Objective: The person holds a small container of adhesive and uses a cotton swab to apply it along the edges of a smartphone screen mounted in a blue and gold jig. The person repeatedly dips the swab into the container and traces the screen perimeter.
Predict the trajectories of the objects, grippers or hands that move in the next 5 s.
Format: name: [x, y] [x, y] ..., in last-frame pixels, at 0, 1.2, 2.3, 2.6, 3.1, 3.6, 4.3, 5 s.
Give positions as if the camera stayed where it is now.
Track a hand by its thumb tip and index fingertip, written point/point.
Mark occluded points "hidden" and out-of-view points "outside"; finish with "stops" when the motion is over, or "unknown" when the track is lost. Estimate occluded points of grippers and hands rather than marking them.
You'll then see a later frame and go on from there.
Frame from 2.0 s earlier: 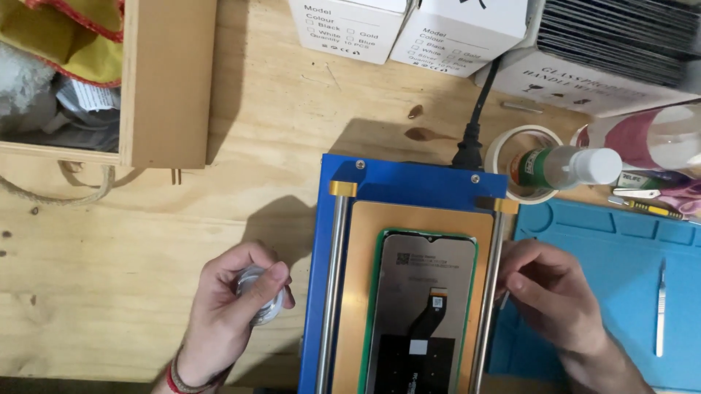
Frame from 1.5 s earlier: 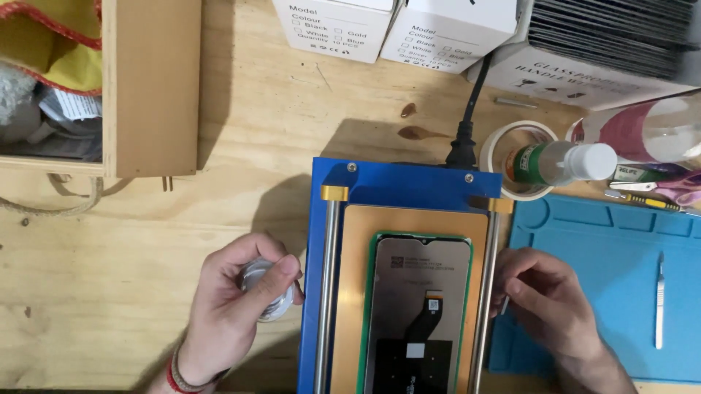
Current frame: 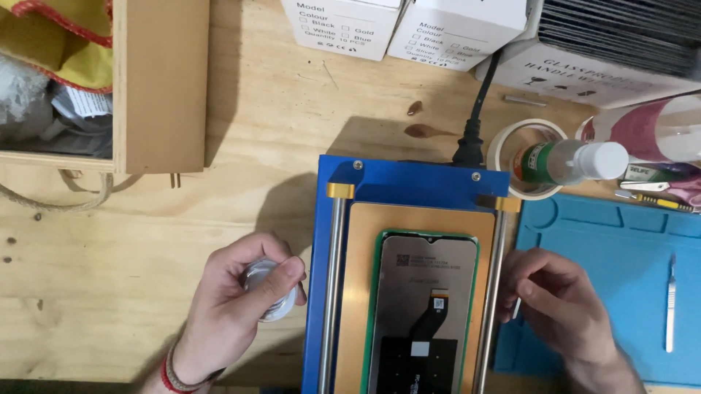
small round white spool: [271, 289] [261, 293] [269, 290] [273, 288] [256, 308] [246, 316] [272, 303] [247, 329]
short thin silver rod: [517, 306] [526, 306] [529, 313] [532, 313] [526, 303] [516, 299] [521, 313] [517, 295]
left hand: [299, 265]/[287, 286] [273, 265]/[283, 283] [292, 271]/[285, 279] [287, 261]/[299, 274] [263, 280]/[274, 292] [251, 289]/[262, 301] [289, 276]/[297, 289] [258, 299]/[271, 313]
right hand: [524, 283]/[516, 292] [534, 284]/[523, 287] [534, 288]/[523, 294] [535, 288]/[527, 293] [529, 277]/[522, 286] [522, 274]/[513, 282] [523, 288]/[515, 295] [518, 270]/[511, 274]

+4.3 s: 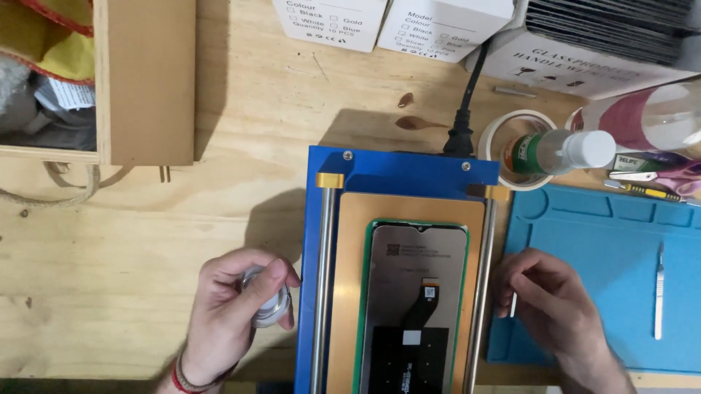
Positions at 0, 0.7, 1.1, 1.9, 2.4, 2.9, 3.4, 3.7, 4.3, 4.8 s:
small round white spool: [266, 297] [241, 323] [245, 309] [264, 299] [237, 318] [239, 301] [263, 285] [261, 292] [233, 311] [251, 300]
short thin silver rod: [514, 303] [510, 284] [507, 292] [514, 295] [508, 290] [502, 293] [508, 307] [510, 303] [504, 294] [504, 299]
left hand: [282, 269]/[291, 283] [252, 293]/[266, 307] [254, 279]/[267, 297] [279, 270]/[287, 285] [247, 288]/[259, 297] [251, 272]/[263, 291] [278, 255]/[287, 278] [273, 262]/[287, 280] [239, 281]/[257, 292] [261, 269]/[276, 287]
right hand: [516, 278]/[508, 285] [511, 260]/[503, 264] [510, 266]/[503, 274] [515, 268]/[511, 273] [511, 266]/[503, 272] [508, 270]/[497, 275] [512, 283]/[502, 287] [514, 278]/[504, 280] [507, 268]/[499, 275] [507, 276]/[495, 278]

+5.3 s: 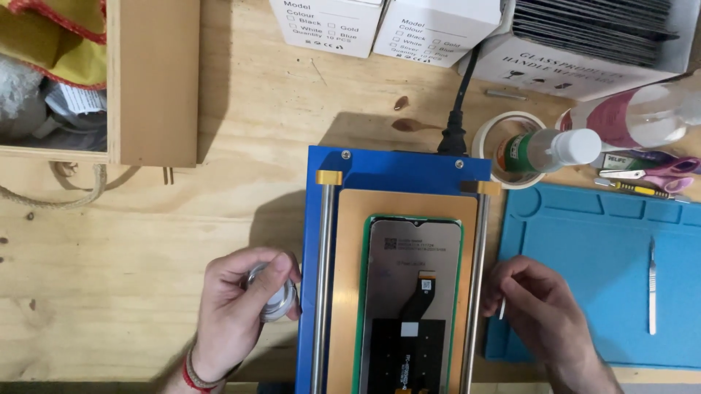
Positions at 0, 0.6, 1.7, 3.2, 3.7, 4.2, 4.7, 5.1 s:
small round white spool: [272, 291] [243, 309] [273, 292] [247, 304] [271, 294] [259, 303] [240, 314] [255, 301]
short thin silver rod: [503, 306] [500, 294] [509, 305] [494, 296] [507, 315] [505, 303] [487, 299] [495, 308]
left hand: [285, 264]/[296, 279] [253, 280]/[267, 293] [288, 267]/[296, 277] [257, 275]/[268, 285] [286, 267]/[296, 275] [274, 273]/[284, 291] [249, 284]/[261, 295] [265, 271]/[277, 283]
right hand: [508, 283]/[499, 289] [502, 271]/[490, 273] [512, 282]/[503, 285] [496, 273]/[487, 283] [508, 290]/[497, 294] [506, 277]/[495, 284] [491, 278]/[480, 282] [498, 287]/[485, 298]

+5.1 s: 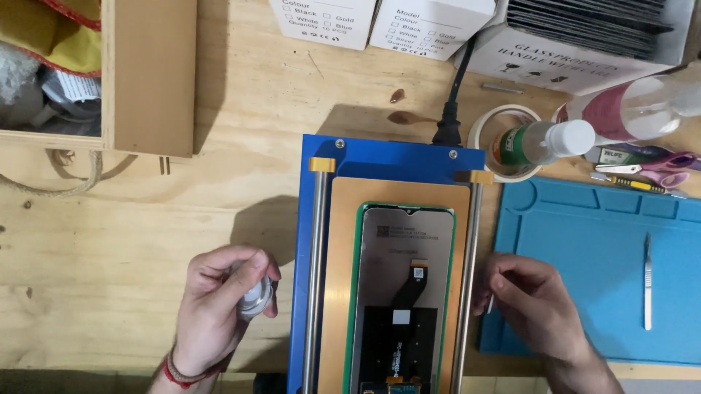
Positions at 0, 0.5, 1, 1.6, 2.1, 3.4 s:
small round white spool: [251, 290] [267, 283] [250, 296] [238, 300] [268, 290] [236, 307]
short thin silver rod: [491, 301] [500, 309] [501, 290] [488, 294] [500, 312] [482, 292]
left hand: [262, 261]/[273, 273] [283, 254]/[291, 266] [264, 269]/[275, 281] [249, 270]/[262, 287] [282, 265]/[293, 276] [244, 279]/[256, 288]
right hand: [494, 279]/[481, 291] [501, 285]/[489, 292] [497, 266]/[487, 266] [496, 270]/[490, 279] [504, 286]/[497, 292] [492, 273]/[486, 277]

